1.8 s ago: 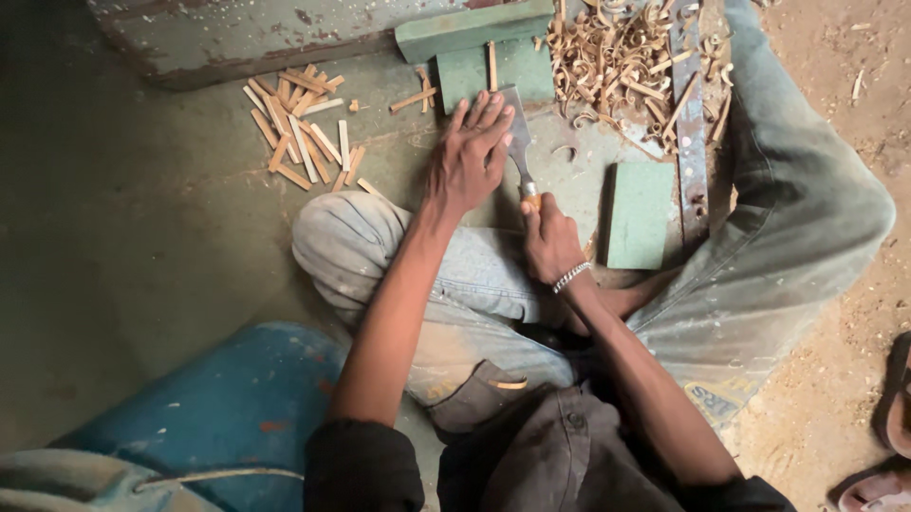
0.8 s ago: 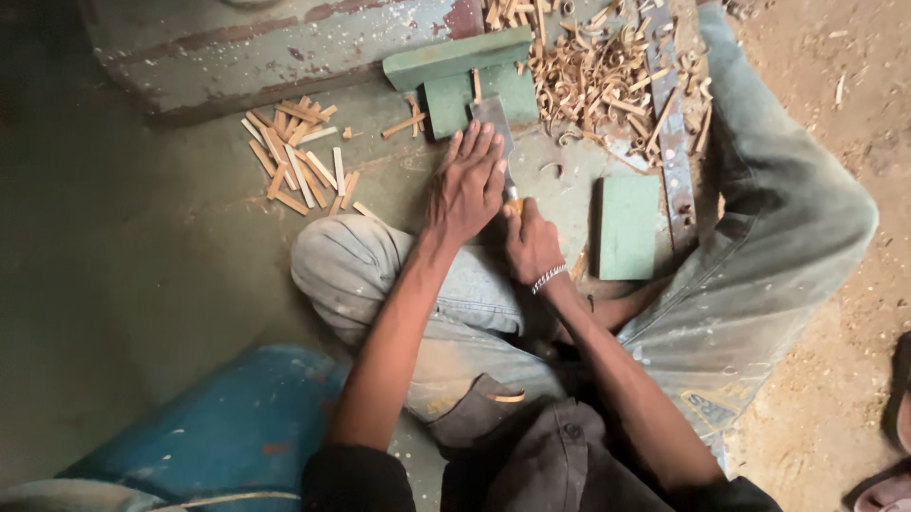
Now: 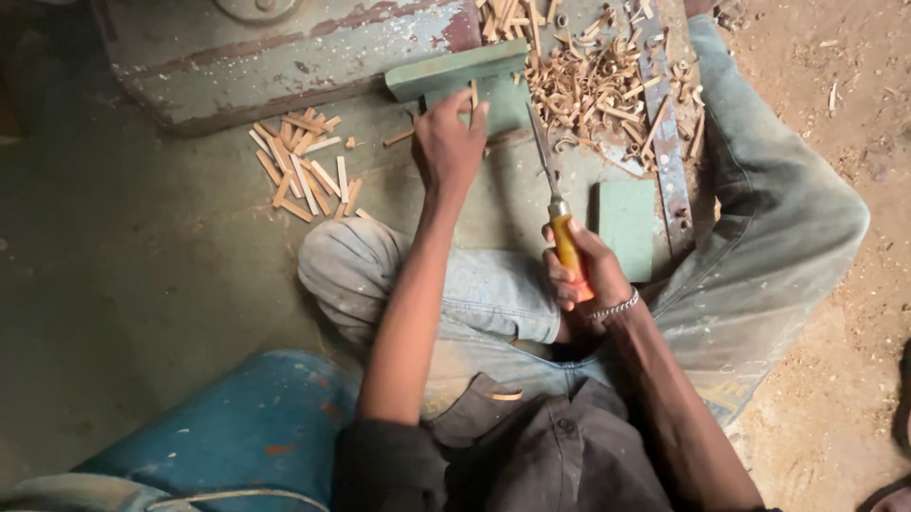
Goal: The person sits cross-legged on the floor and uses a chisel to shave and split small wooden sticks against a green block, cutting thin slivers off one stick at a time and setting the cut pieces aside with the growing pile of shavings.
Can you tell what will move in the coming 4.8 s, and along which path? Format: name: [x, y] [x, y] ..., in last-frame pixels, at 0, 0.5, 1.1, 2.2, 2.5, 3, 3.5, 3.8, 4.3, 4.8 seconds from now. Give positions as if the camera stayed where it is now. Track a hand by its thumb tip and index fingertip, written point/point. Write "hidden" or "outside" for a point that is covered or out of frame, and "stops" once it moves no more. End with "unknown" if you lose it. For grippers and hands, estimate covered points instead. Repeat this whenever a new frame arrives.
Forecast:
wide chisel with orange handle: [557, 199] [549, 189] [552, 185] [531, 202] [537, 200] [541, 205] [535, 213] [537, 213] [565, 198] [524, 228]
small tan wooden stick: [474, 100] [491, 94] [549, 41] [506, 79] [523, 75] [508, 84] [512, 91] [503, 102] [508, 161] [488, 109]
left hand: [479, 112]/[468, 96] [481, 106]/[481, 89] [531, 52]/[527, 37] [476, 85]/[494, 68] [500, 112]/[504, 69] [494, 123]/[488, 79] [501, 133]/[492, 88] [489, 156]/[482, 114] [494, 188]/[489, 150] [478, 156]/[468, 110]
right hand: [573, 217]/[549, 239] [556, 212]/[539, 231] [557, 204]/[539, 223] [548, 237]/[523, 244] [549, 237]/[528, 248] [554, 241]/[535, 252] [550, 247]/[533, 261] [552, 249]/[531, 262] [578, 239]/[556, 251] [540, 265]/[530, 278]

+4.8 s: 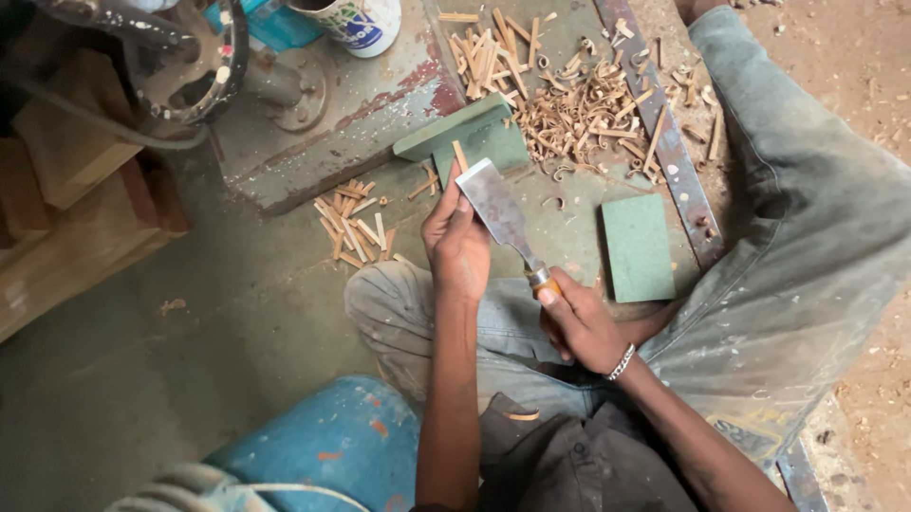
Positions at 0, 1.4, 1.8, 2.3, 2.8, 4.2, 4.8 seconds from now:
wide chisel with orange handle: [528, 257] [533, 258] [536, 255] [601, 196] [612, 193] [589, 206] [580, 225]
small tan wooden stick: [463, 164] [467, 152] [482, 164] [500, 132] hidden hidden hidden
small pale wooden stick: hidden hidden hidden hidden hidden [439, 196] [476, 152]
left hand: [466, 202]/[460, 162] [470, 192]/[459, 150] [506, 232]/[506, 217] [492, 154]/[490, 127] [459, 77]/[443, 68] [441, 190]/[441, 186] [488, 140]/[482, 150]
right hand: [545, 292]/[542, 304] [549, 292]/[543, 306] [560, 279]/[552, 289] [609, 227]/[591, 245] [615, 221]/[595, 237] [594, 229]/[583, 249] [587, 254]/[585, 264]

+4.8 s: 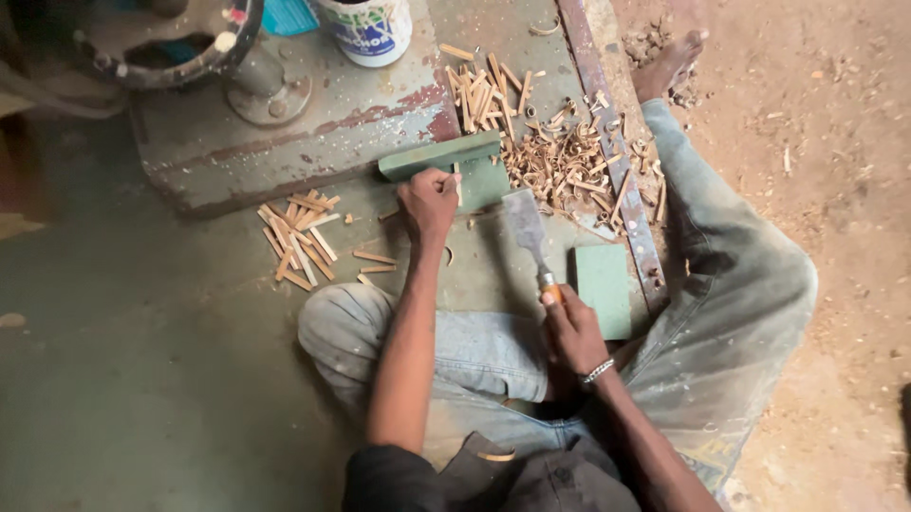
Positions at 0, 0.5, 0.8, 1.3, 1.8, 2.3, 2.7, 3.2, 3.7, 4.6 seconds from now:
wide chisel with orange handle: [541, 266] [512, 267] [507, 270] [507, 272] [503, 265] [495, 247] [490, 238] [484, 218] [477, 225] [502, 272]
left hand: [458, 173]/[449, 182] [476, 242]/[470, 216] [495, 250]/[483, 226] [503, 255]/[483, 227] [497, 249]/[483, 222] [492, 228]/[475, 202] [490, 214]/[475, 187] [493, 193]/[472, 165] [488, 193]/[471, 165] [489, 248]/[485, 229]
right hand: [547, 294]/[541, 303] [519, 296]/[520, 302] [515, 295]/[516, 306] [513, 295]/[524, 306] [510, 290]/[522, 297] [495, 270]/[504, 268] [490, 253]/[501, 259] [481, 228]/[492, 235] [472, 232]/[484, 241] [506, 295]/[510, 301]

